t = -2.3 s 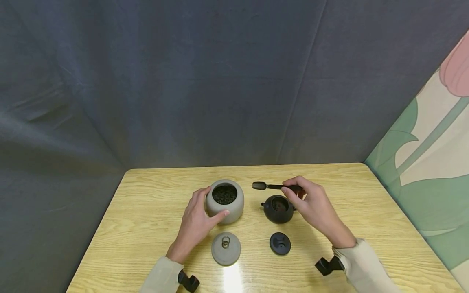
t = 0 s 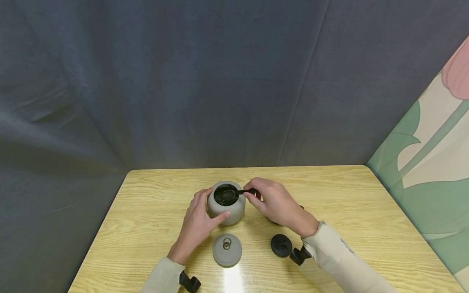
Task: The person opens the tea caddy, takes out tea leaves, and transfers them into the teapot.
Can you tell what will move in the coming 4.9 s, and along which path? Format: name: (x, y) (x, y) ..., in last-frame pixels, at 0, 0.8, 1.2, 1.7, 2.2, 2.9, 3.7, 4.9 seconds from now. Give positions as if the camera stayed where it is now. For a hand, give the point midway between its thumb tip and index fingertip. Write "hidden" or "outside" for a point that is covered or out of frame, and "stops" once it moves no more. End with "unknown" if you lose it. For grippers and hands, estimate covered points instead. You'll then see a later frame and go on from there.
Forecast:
dark wooden tea scoop: (243, 192) (235, 194) (232, 193) (231, 192) (230, 192) (231, 196) (235, 195) (235, 193)
right hand: (249, 194) (241, 197) (240, 196) (239, 195) (237, 196) (235, 199) (236, 200) (241, 195)

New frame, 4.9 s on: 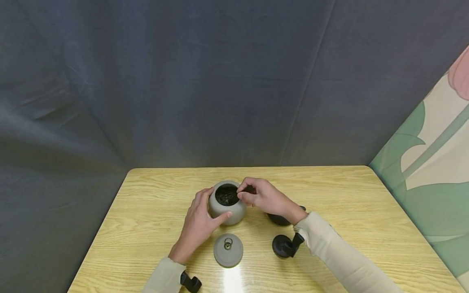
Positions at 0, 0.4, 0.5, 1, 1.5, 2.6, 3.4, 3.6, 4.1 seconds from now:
dark wooden tea scoop: (237, 193) (239, 192) (240, 192) (243, 192) (245, 190) (248, 185) (253, 185) (256, 185) hidden
right hand: (243, 195) (245, 193) (246, 192) (250, 190) (253, 188) (258, 183) (265, 183) (268, 183) unknown

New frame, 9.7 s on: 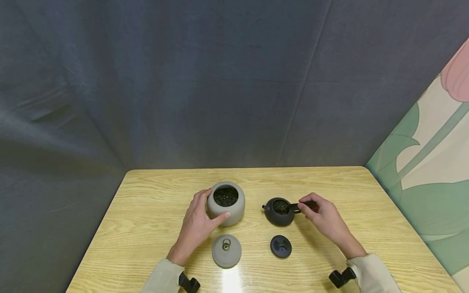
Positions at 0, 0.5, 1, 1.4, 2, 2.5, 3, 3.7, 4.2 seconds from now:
dark wooden tea scoop: (295, 206) (294, 206) (294, 205) (297, 204) (300, 202) (298, 203) (296, 205) (306, 200) (321, 202)
right hand: (304, 204) (303, 205) (303, 204) (305, 204) (309, 202) (308, 205) (304, 207) (315, 202) (331, 203)

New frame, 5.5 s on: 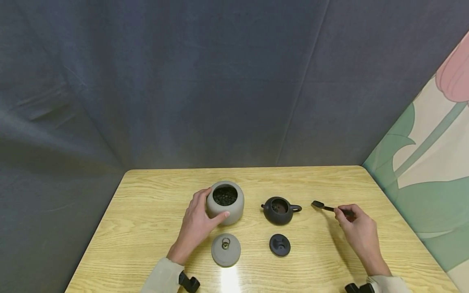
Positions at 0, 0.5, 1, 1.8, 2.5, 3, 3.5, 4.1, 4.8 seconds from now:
dark wooden tea scoop: (333, 209) (329, 213) (325, 215) (324, 217) stops
right hand: (342, 210) (340, 216) (335, 222) (335, 229) (333, 230) (336, 229) (332, 226) (323, 225) (315, 228)

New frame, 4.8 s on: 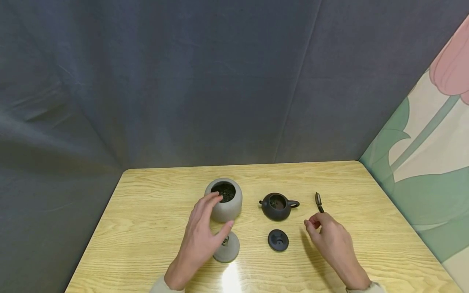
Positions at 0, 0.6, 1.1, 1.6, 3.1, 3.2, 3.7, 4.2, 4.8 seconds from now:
small black teapot lid: (278, 240) (278, 240) (278, 240) (278, 240) (277, 240) (278, 240) (278, 240) (283, 230) (286, 205)
left hand: (233, 209) (252, 223) (258, 223) (269, 219) (272, 202) (273, 202) (272, 203) (273, 202) (276, 204)
right hand: (313, 223) (304, 228) (295, 233) (287, 238) (282, 241) (282, 241) (283, 240) (290, 230) (293, 205)

